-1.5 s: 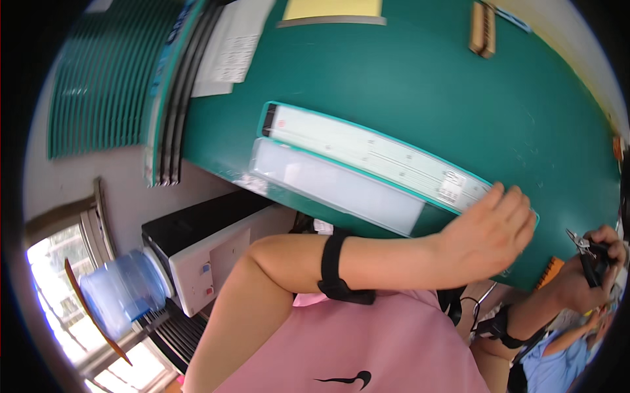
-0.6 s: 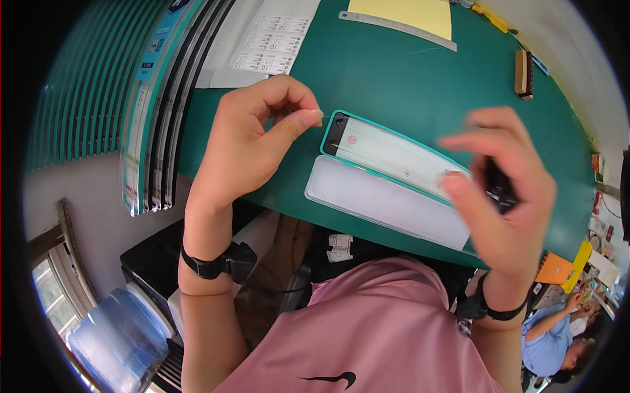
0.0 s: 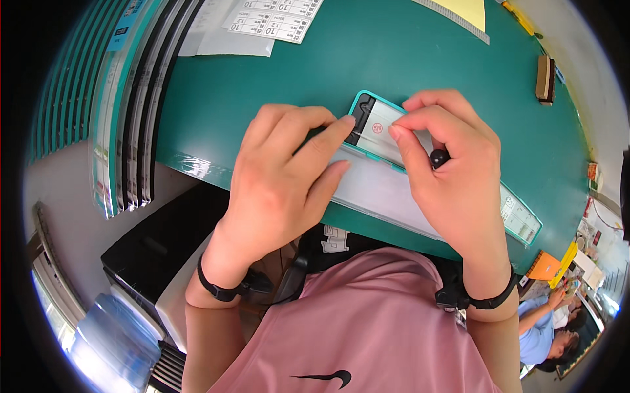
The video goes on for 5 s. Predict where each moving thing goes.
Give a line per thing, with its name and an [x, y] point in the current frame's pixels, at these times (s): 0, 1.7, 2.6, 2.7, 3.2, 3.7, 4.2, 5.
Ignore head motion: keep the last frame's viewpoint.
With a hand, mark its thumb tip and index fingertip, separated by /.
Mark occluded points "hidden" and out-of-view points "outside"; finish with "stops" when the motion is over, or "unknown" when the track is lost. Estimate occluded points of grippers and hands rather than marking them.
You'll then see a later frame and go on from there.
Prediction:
black-handled pliers: [439, 157] [410, 148] [566, 256] [564, 248] [559, 245] [557, 239] [556, 239] [549, 228]
green-tied fishing hook with line: hidden hidden [513, 200] [513, 200] [527, 208] [523, 218] stops
left hand: [329, 162]/[349, 125] [319, 154]/[342, 123] [418, 176]/[454, 157] [473, 193]/[492, 188] [509, 210]/[521, 214] [514, 215]/[521, 219] [515, 213]/[520, 216] [486, 224]/[510, 209]
right hand: [404, 131]/[407, 127] [393, 125]/[400, 125] [585, 251]/[590, 217] [584, 244]/[588, 211] [571, 241]/[571, 226] [570, 266]/[567, 240] [570, 261]/[565, 242] [564, 231]/[553, 221]

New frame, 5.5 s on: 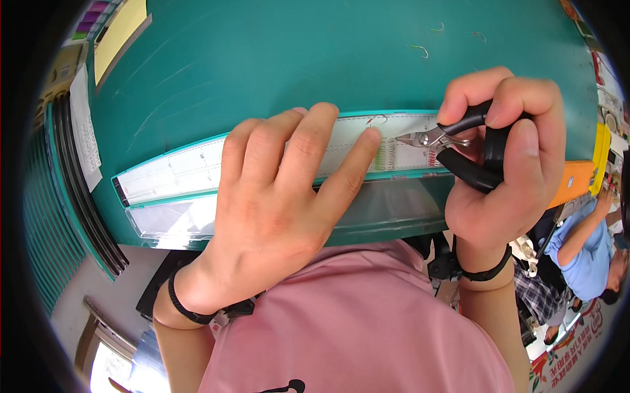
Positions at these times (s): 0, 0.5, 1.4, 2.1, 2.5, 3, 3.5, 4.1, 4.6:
black-handled pliers: [460, 143] [461, 143] [439, 158] [451, 107] [492, 130] [454, 118] [446, 114] [508, 149] [506, 144]
red-tied fishing hook with line: [379, 119] [379, 119] [379, 119] [378, 120] [379, 122] [378, 123] [376, 121] [435, 133] [421, 136]
left hand: [321, 185]/[364, 138] [321, 181]/[368, 137] [327, 185]/[355, 135] [321, 187]/[361, 133] [324, 189]/[346, 137] [343, 186]/[354, 133] [344, 186]/[353, 134] [345, 196]/[370, 135] [368, 187]/[406, 136]
right hand: [531, 123]/[491, 106] [526, 120]/[488, 106] [496, 173]/[470, 130] [509, 62]/[468, 64] [563, 113]/[520, 98] [503, 90]/[468, 79] [499, 79]/[464, 76] [574, 152]/[537, 127] [555, 150]/[522, 124]

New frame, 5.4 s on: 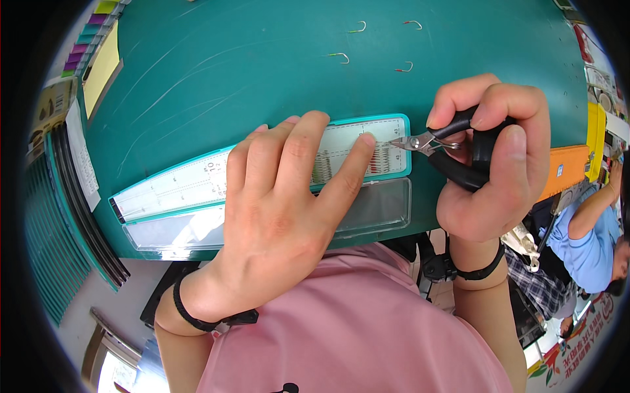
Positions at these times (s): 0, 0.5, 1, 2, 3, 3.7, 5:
black-handled pliers: [451, 146] [440, 155] [435, 160] [588, 152] [113, 174] [112, 200] [176, 191]
left hand: [321, 188]/[365, 142] [320, 186]/[358, 140] [323, 189]/[350, 142] [176, 205]/[162, 187] [126, 161]/[124, 159] [106, 204]/[104, 192] [142, 228]/[135, 189]
right hand: [521, 131]/[480, 110] [500, 151]/[465, 124] [487, 168]/[456, 132] unknown

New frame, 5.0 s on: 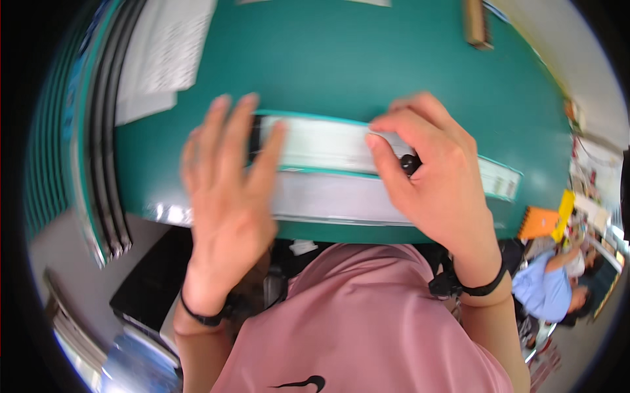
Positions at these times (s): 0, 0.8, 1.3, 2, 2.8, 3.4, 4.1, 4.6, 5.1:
black-handled pliers: [409, 164] [541, 175] [540, 184] [539, 181] [521, 182] [524, 184] stops
green-tied fishing hook with line: hidden [473, 129] [478, 130] [515, 168] [491, 173] [494, 176] [494, 176] [494, 176] [516, 177]
left hand: [241, 185]/[279, 128] [462, 120]/[467, 122] [463, 125]/[474, 123] [472, 174]/[494, 164] [438, 202]/[471, 172] stops
right hand: [389, 140]/[384, 125] [561, 167]/[552, 145] [564, 183]/[552, 162] [570, 186]/[551, 166] [538, 181]/[524, 171] [550, 183]/[532, 172] [548, 184]/[530, 173] [543, 188]/[527, 176] [543, 196]/[526, 182]

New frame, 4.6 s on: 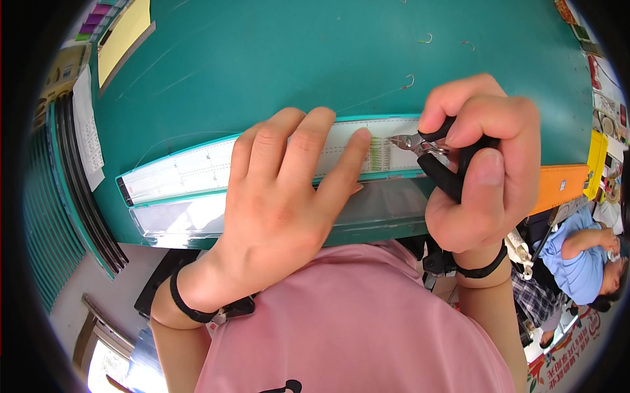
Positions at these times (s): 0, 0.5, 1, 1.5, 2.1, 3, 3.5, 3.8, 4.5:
black-handled pliers: [439, 154] [433, 158] [458, 159] [543, 148] [536, 151] [490, 143] [496, 144] [497, 144] [493, 150]
red-tied fishing hook with line: [409, 83] [409, 83] [409, 83] [431, 99] [455, 120] [429, 132] [440, 135] [460, 135] [439, 136]
left hand: [329, 181]/[359, 136] [331, 186]/[356, 138] [321, 186]/[350, 141] [377, 80]/[386, 81] [395, 125]/[398, 118] [363, 185]/[403, 136] [362, 181]/[417, 139] unknown
right hand: [491, 150]/[456, 124] [481, 176]/[448, 140] [509, 169]/[476, 120] [600, 160]/[567, 112] [580, 208]/[563, 130] [533, 140]/[501, 122] [551, 139]/[516, 119] [549, 137]/[514, 118] [536, 148]/[503, 128]

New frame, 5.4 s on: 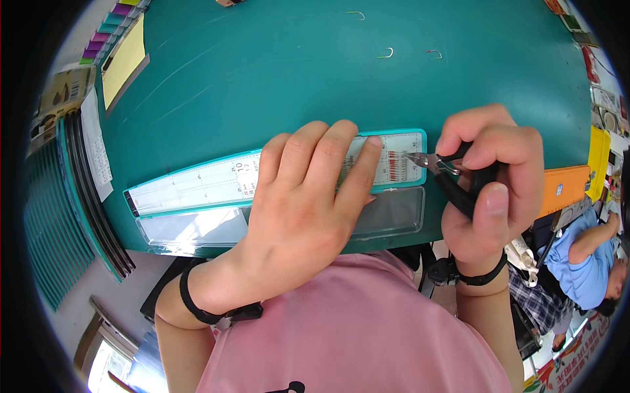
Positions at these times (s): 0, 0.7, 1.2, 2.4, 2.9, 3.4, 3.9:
black-handled pliers: [449, 172] [541, 177] [268, 225] [135, 166] [129, 204] [156, 197] [156, 198]
fishing line with two hooks: [388, 53] [183, 102] [141, 128] [140, 163] [122, 203] [136, 200] [136, 200]
left hand: [344, 197]/[375, 146] [325, 175]/[321, 128] [138, 125]/[136, 121] [139, 164]/[136, 160] [124, 207]/[129, 208] [160, 221]/[142, 202] [160, 221]/[142, 202]
right hand: [499, 186]/[470, 152] [596, 178]/[560, 123] [194, 167]/[236, 63] [142, 168]/[136, 158] [132, 198]/[122, 196] [152, 186]/[146, 187] [151, 186]/[145, 187]

